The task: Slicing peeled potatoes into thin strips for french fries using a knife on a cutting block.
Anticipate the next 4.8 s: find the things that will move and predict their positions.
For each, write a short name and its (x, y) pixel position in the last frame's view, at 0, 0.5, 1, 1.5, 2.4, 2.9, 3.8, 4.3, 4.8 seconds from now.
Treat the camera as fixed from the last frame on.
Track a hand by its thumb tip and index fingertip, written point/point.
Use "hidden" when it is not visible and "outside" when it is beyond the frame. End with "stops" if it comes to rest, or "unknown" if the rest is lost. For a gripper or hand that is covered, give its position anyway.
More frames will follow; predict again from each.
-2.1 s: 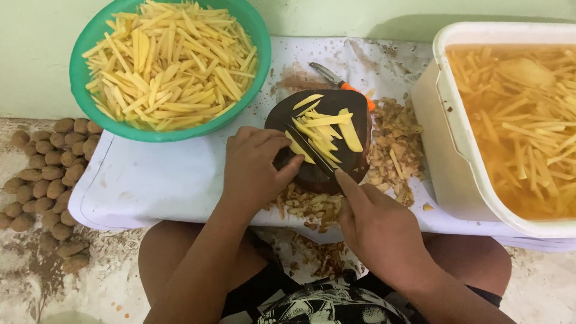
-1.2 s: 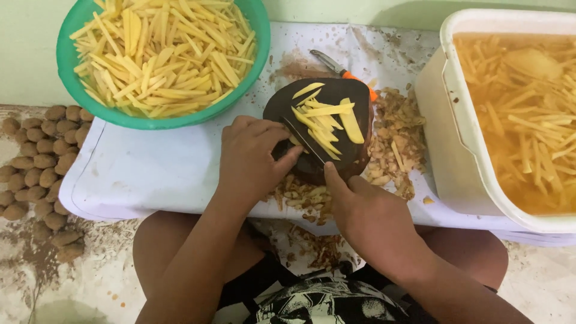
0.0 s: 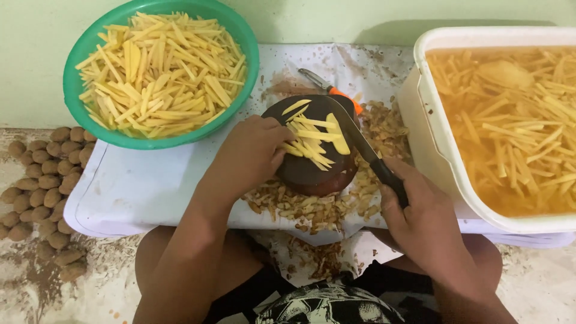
black-handled kitchen knife: (367, 151) (371, 157) (357, 173) (374, 204) (375, 210) (343, 205) (334, 167) (322, 172) (322, 167)
flat potato slice: (337, 135) (337, 135) (341, 138) (342, 146) (348, 142) (364, 117) (299, 155) (291, 149) (290, 149)
left hand: (282, 150)/(290, 140) (288, 143)/(297, 118) (329, 141)/(339, 129) (336, 156)/(350, 138) (348, 135)/(353, 136) (369, 131)/(371, 126) (298, 154)/(301, 158) (303, 169)/(283, 146) (299, 170)/(286, 146)
right hand: (387, 193)/(389, 161) (391, 200)/(391, 168) (379, 207)/(374, 184) (397, 245)/(401, 219) (400, 254)/(401, 225) (372, 241)/(366, 215) (354, 192)/(349, 176) (343, 200)/(339, 177) (344, 202)/(345, 173)

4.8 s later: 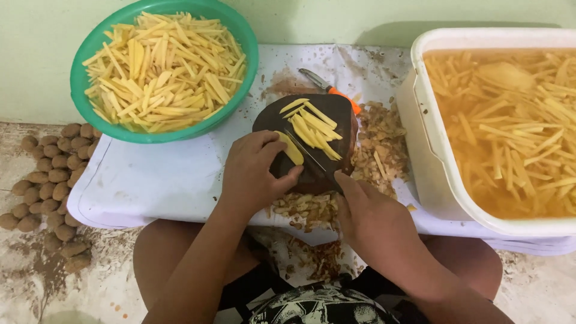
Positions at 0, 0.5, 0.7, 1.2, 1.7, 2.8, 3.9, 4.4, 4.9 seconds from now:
left hand: (297, 169)/(285, 146) (297, 169)/(285, 130) (298, 170)/(287, 131) (298, 168)/(279, 126) (301, 169)/(280, 132) (297, 168)/(282, 127) (299, 170)/(283, 130) (299, 168)/(273, 126) (299, 169)/(272, 130)
right hand: (341, 202)/(342, 173) (342, 198)/(335, 168) (340, 197)/(334, 165) (342, 208)/(334, 171) (332, 188)/(333, 171) (334, 206)/(331, 169) (338, 205)/(332, 170) (328, 199)/(332, 170) (329, 197)/(334, 170)

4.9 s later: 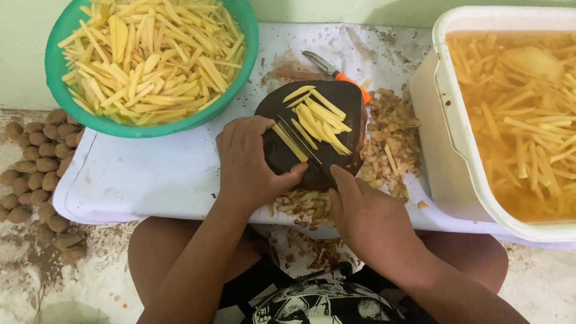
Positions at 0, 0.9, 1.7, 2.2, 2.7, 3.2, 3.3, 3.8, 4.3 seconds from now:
black-handled kitchen knife: (313, 157) (312, 157) (320, 159) (360, 172) (360, 132) (345, 157) (341, 157) (351, 161) (356, 175)
bunch of freshly cut potato strips: (321, 121) (321, 121) (321, 121) (321, 121) (313, 123) (312, 135) (312, 136) (314, 133) (328, 132)
left hand: (302, 165)/(273, 124) (303, 166)/(282, 120) (301, 164)/(281, 131) (303, 159)/(281, 129) (291, 150)/(291, 125) (292, 146)/(303, 115) (290, 149)/(310, 109) (293, 145)/(302, 104) (334, 135)/(314, 96)
right hand: (334, 195)/(340, 166) (336, 197)/(338, 165) (349, 208)/(354, 175) (394, 223)/(393, 191) (386, 158)/(378, 142) (364, 191)/(362, 167) (361, 194)/(355, 170) (374, 190)/(369, 167) (367, 199)/(362, 175)

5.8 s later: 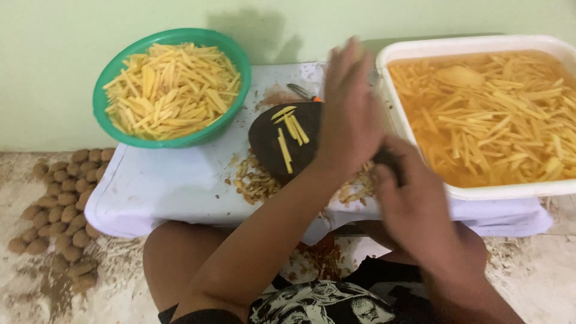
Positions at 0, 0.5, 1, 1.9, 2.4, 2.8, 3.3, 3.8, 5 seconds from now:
black-handled kitchen knife: (383, 155) (503, 130) (523, 133) (539, 104) (537, 106) (541, 109) (532, 109) (531, 112) (558, 102)
bunch of freshly cut potato strips: hidden (470, 86) (459, 89) (454, 100) hidden hidden hidden hidden hidden
small bunch of potato strips: (290, 132) (290, 132) (290, 132) (290, 132) (290, 132) (290, 132) (294, 146) (299, 149) hidden
left hand: (367, 96)/(372, 54) (443, 103)/(471, 69) (445, 102)/(431, 101) (452, 109)/(457, 105) (460, 102)/(458, 96) (283, 118)/(309, 108) (270, 150)/(302, 141) (279, 149)/(294, 144) (432, 116)/(447, 108)
right hand: (380, 175)/(383, 140) (524, 170)/(526, 145) (552, 176)/(556, 147) (554, 143)/(563, 120) (552, 147)/(565, 124) (548, 150)/(560, 126) (541, 150)/(554, 126) (542, 149)/(553, 127) (573, 144)/outside

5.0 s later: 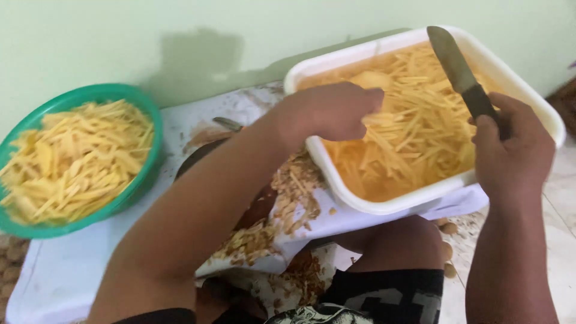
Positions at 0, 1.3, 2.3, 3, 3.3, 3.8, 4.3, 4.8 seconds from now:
black-handled kitchen knife: (466, 86) (476, 88) (478, 87) (478, 87) (481, 88) (487, 85) stops
large handful of wet potato strips: hidden (409, 107) (414, 105) (448, 43) (442, 65) (379, 124) stops
whole peeled potato: (371, 81) hidden hidden hidden hidden hidden hidden (395, 76)
left hand: (353, 123)/(367, 111) (387, 119)/(414, 89) (384, 121)/(409, 96) (412, 63)/(448, 12) (405, 83)/(438, 60) (403, 113)/(417, 80) (374, 107)/(377, 90) (383, 102)/(395, 69)
right hand: (488, 126)/(495, 100) (493, 127)/(501, 100) (493, 126)/(502, 99) (494, 126)/(503, 100) (494, 127)/(502, 101) (501, 126)/(511, 99) stops

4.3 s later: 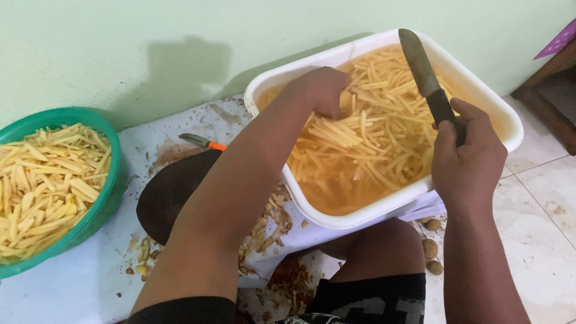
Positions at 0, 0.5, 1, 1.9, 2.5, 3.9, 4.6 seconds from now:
black-handled kitchen knife: (433, 91) (434, 92) (431, 92) (431, 93) (446, 84) (221, 212) (197, 218)
whole peeled potato: hidden (346, 85) (344, 83) (321, 84) (163, 168) (184, 198) (180, 199)
left hand: (334, 115)/(336, 98) (339, 111)/(349, 77) (353, 65)/(352, 66) (333, 110)/(323, 61) (169, 189)/(153, 143) (189, 224)/(166, 188) (194, 222)/(165, 190)
right hand: (450, 130)/(457, 104) (451, 130)/(459, 104) (446, 132)/(454, 105) (439, 136)/(446, 109) (447, 134)/(452, 105) (249, 258)/(241, 214) (231, 264)/(216, 222)

